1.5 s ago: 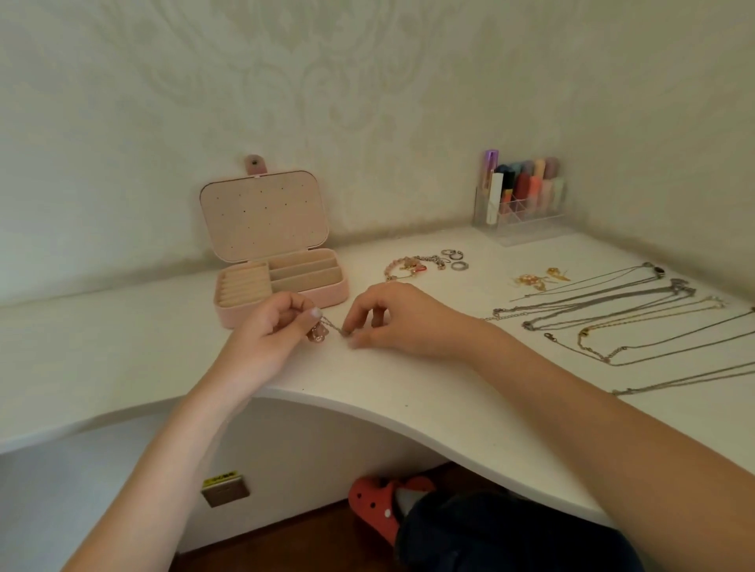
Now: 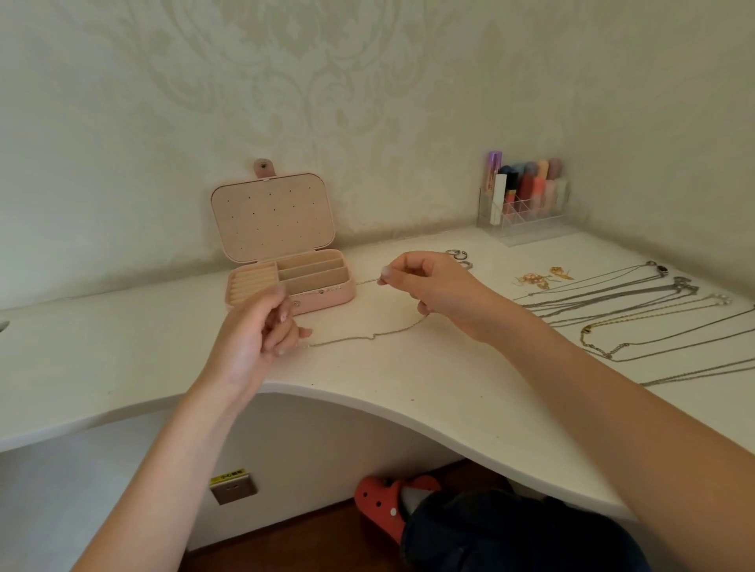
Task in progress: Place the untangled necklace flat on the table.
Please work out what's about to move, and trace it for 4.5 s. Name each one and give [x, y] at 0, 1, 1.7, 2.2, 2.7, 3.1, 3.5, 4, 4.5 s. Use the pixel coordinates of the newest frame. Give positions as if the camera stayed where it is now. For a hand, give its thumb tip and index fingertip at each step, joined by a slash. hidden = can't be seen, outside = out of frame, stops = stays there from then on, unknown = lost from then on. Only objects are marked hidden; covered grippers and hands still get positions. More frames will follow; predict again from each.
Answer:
silver chain necklace: [368, 336] [349, 337] [361, 337] [360, 337] [371, 288] [438, 306] [409, 266] [383, 310] [371, 324]
left hand: [281, 288]/[285, 317] [308, 310]/[338, 289] [305, 314]/[333, 310] [314, 315]/[339, 318] [302, 299]/[289, 309] [305, 314]/[305, 308] [417, 286]/[423, 286] [319, 327]/[324, 322] [292, 329]/[322, 320]
right hand: [379, 268]/[378, 283] [336, 311]/[326, 288] [340, 302]/[335, 292] [343, 299]/[343, 289] [448, 261]/[446, 253] [454, 275]/[442, 280] [425, 230]/[417, 219] [454, 292]/[443, 294] [443, 281]/[427, 293]

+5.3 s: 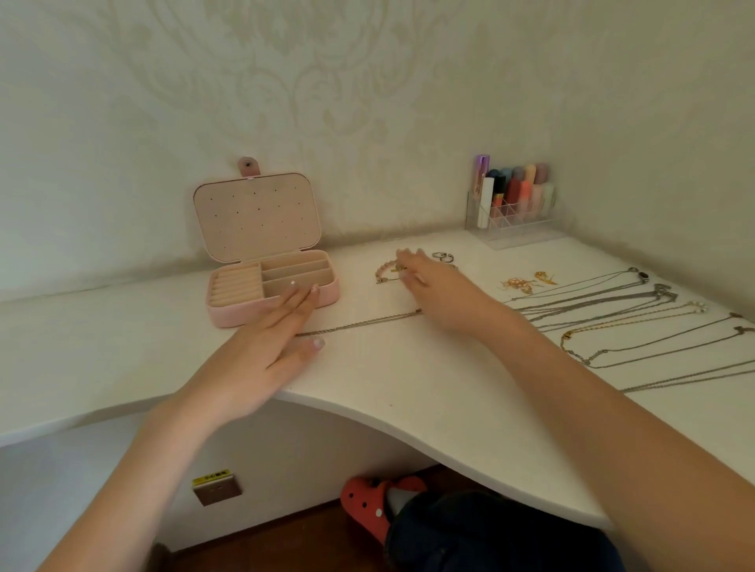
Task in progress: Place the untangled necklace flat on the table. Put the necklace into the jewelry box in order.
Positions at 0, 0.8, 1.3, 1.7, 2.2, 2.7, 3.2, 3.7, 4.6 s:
silver chain necklace: [360, 323] [360, 323] [360, 323] [360, 323] [360, 323] [364, 321] [381, 272] [329, 235] [300, 288]
red cord bracelet with gold charms: hidden [425, 265] [437, 284] [444, 282] [428, 291] stops
left hand: [325, 338]/[322, 280] [383, 246]/[388, 253] [391, 238]/[394, 242] [392, 239]/[394, 240] [397, 277]/[405, 274] [377, 259]/[401, 263] [379, 289]/[388, 280] [296, 258]/[299, 254] [306, 298]/[297, 296]
right hand: [402, 272]/[394, 250] [429, 230]/[423, 235] [405, 236]/[398, 254] [404, 250]/[402, 258] [423, 270]/[414, 271] [409, 319]/[414, 314] [400, 235]/[406, 233] [347, 189]/[346, 181] [303, 284]/[306, 284]

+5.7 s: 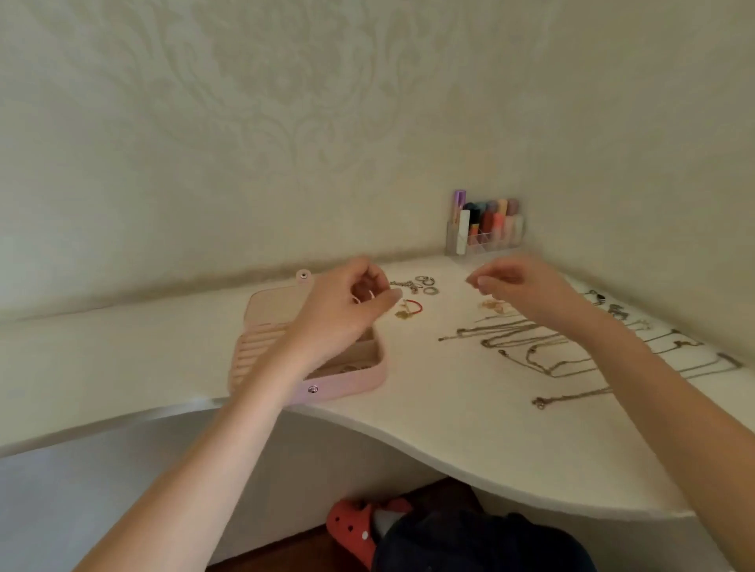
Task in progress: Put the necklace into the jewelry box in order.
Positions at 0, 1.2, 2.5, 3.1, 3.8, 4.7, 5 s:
thin silver pendant necklace: hidden [505, 264] [322, 304] [347, 353] [320, 375] [320, 375] hidden
silver necklace with dark round pendant: [501, 327] [501, 327] [501, 327] [501, 327] [539, 320] [490, 273] [449, 253]
left hand: [401, 291]/[388, 294] [498, 265]/[512, 280] [333, 337]/[337, 304] [336, 347]/[335, 346] [463, 304]/[486, 298] [476, 268]/[489, 281] [426, 225]/[433, 241]
right hand: [476, 279]/[464, 280] [522, 238]/[524, 229] [320, 290]/[320, 283] [357, 332]/[347, 321] [601, 291]/[595, 288] [499, 274]/[489, 254] [456, 292]/[447, 277]

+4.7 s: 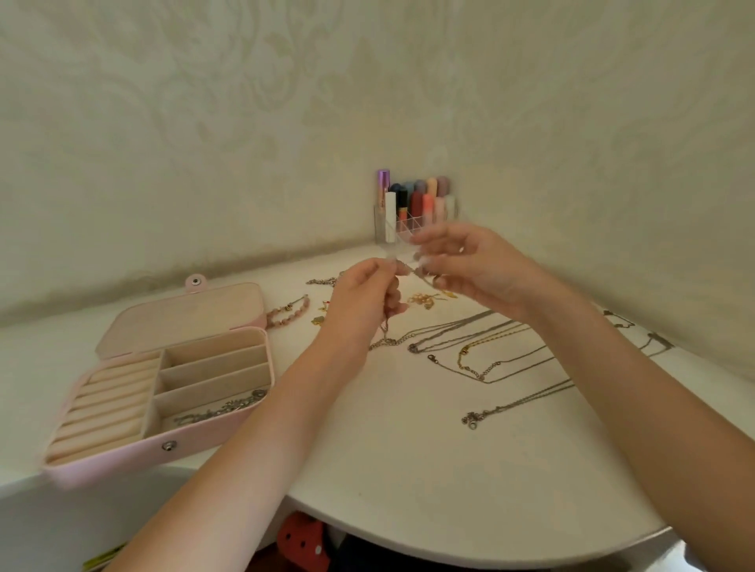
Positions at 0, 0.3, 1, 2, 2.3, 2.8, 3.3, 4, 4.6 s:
silver necklace with dark round pendant: [405, 269] [343, 249] [200, 354] [228, 405] hidden hidden hidden hidden hidden
silver pendant necklace: [446, 327] [446, 327] [446, 327] [446, 327] [446, 327] [489, 313] [470, 316] [471, 315] [457, 253]
left hand: [394, 261]/[408, 277] [324, 213]/[330, 233] [190, 359]/[184, 391] [216, 371]/[218, 364] [324, 330]/[334, 327] [451, 280]/[456, 278] [436, 285]/[446, 286] [436, 284]/[447, 286] [441, 265]/[449, 276]
right hand: [421, 267]/[409, 244] [369, 294]/[356, 277] [220, 354]/[197, 342] [265, 349]/[240, 322] [428, 262]/[415, 257] [555, 287]/[560, 282] [517, 285]/[540, 282] [507, 291]/[507, 287] [510, 193]/[509, 188]

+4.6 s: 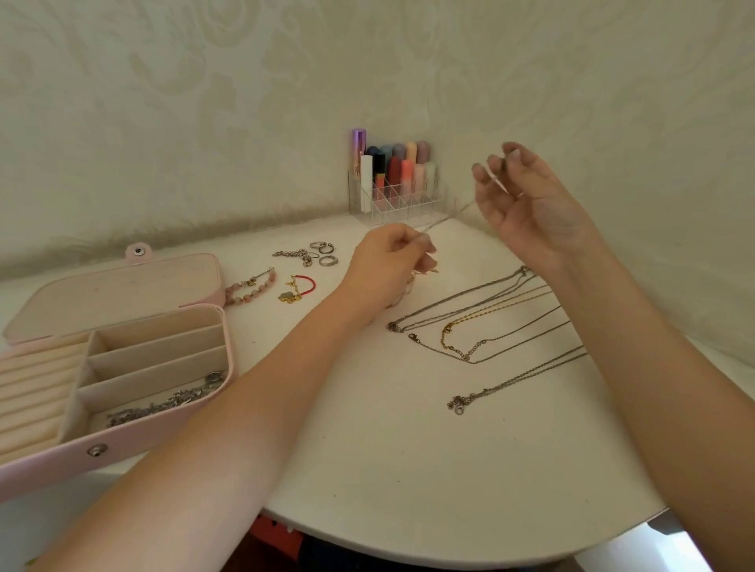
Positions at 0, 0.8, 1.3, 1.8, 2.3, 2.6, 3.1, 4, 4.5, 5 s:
silver pendant necklace: [448, 218] [343, 248] [203, 359] [95, 323] [150, 401] [170, 398] hidden hidden hidden hidden
thick silver pendant necklace: [458, 303] [458, 303] [458, 303] [458, 303] [458, 303] [458, 303] [468, 295] [447, 229] [431, 215] [205, 302]
left hand: [424, 236]/[433, 248] [283, 184]/[296, 200] [108, 341]/[112, 368] [151, 345]/[128, 310] [104, 407]/[115, 405] [78, 394]/[149, 352] [393, 274]/[441, 267] [447, 273]/[447, 266] [380, 214]/[402, 227] [159, 312]/[179, 298]
right hand: [502, 155]/[502, 149] [380, 221]/[372, 219] [213, 258]/[203, 254] [118, 236]/[108, 244] [217, 351]/[203, 358] [278, 296]/[226, 318] [535, 259]/[521, 255] [467, 196]/[466, 179] [477, 199]/[473, 192] [332, 224]/[329, 221]

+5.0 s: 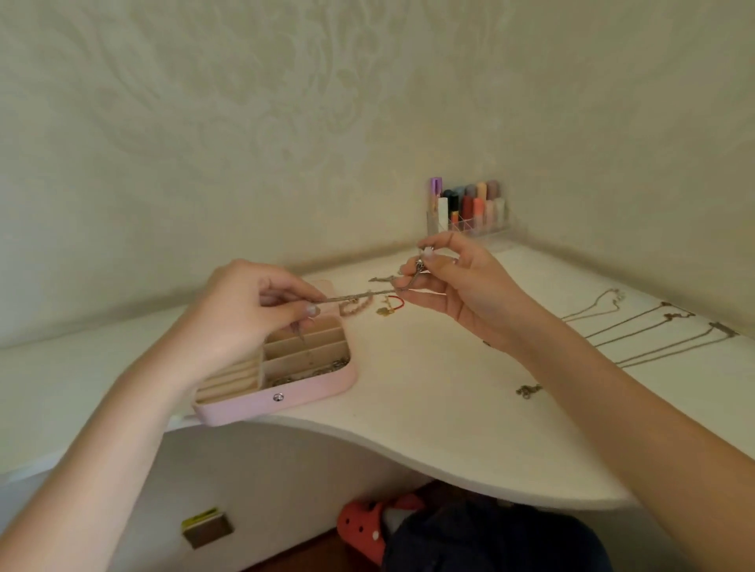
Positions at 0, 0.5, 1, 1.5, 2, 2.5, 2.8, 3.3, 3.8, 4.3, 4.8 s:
thick silver pendant necklace: [360, 295] [317, 323] [283, 315] [291, 376] [315, 371] stops
gold necklace with pearls: [592, 308] [592, 308] [592, 308] [592, 308] [592, 308] [592, 308] [592, 308] [461, 258] [462, 262] [361, 275] [345, 333]
left hand: [313, 312]/[328, 302] [278, 355]/[285, 352] [303, 318]/[292, 286] [279, 375]/[290, 375] [320, 339]/[352, 341] [497, 316]/[519, 321] [487, 316]/[508, 312] [460, 275]/[480, 283] [429, 281]/[451, 296] [302, 264]/[324, 276] [289, 352]/[295, 373]
right hand: [420, 253]/[418, 251] [381, 257]/[379, 257] [327, 261]/[325, 255] [328, 345]/[323, 348] [404, 297]/[391, 297] [633, 293]/[615, 290] [611, 290]/[575, 278] [471, 225]/[463, 204] [498, 233]/[502, 217] [413, 278]/[408, 261] [394, 308]/[388, 290]

